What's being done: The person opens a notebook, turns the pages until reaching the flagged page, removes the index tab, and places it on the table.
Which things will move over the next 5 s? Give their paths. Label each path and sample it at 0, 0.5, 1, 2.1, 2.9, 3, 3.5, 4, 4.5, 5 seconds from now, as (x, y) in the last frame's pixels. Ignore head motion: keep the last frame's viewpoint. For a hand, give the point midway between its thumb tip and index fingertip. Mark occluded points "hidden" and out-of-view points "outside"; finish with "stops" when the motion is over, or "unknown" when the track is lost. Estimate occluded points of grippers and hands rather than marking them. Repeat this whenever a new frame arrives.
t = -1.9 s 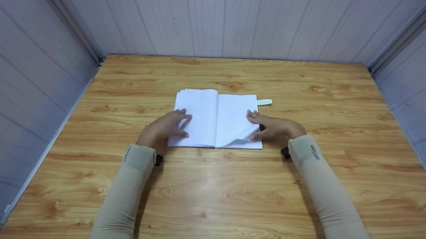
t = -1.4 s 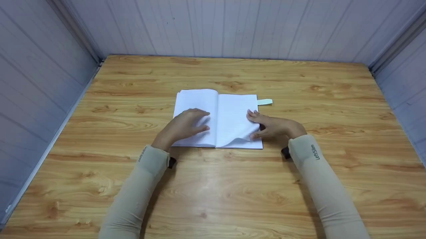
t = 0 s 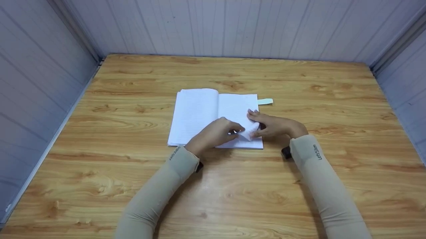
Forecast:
left hand: (239, 133) (234, 121) (222, 109) (198, 104) (196, 114) (196, 117) (191, 127) stops
right hand: (246, 123) (252, 112) (252, 111) (248, 126) unknown

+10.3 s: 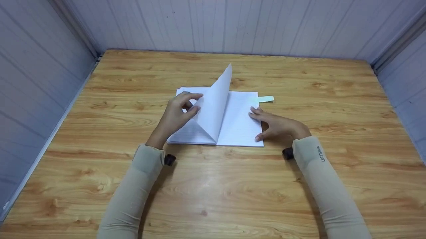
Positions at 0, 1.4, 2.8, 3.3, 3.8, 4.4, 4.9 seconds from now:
left hand: (199, 101) (191, 125) (186, 127) stops
right hand: (250, 125) (250, 125) (251, 108) (257, 94) (257, 96) stops

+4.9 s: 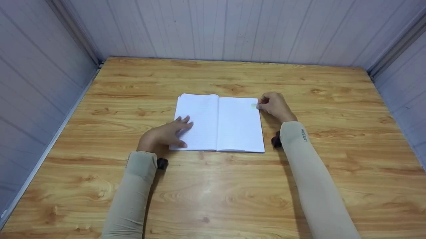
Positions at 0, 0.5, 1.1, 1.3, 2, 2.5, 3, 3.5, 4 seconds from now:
pale green index tab: (261, 106) (261, 107) (268, 107) (271, 108) (275, 110) stops
right hand: (256, 104) (257, 105) (265, 104) (267, 105) (271, 107) stops

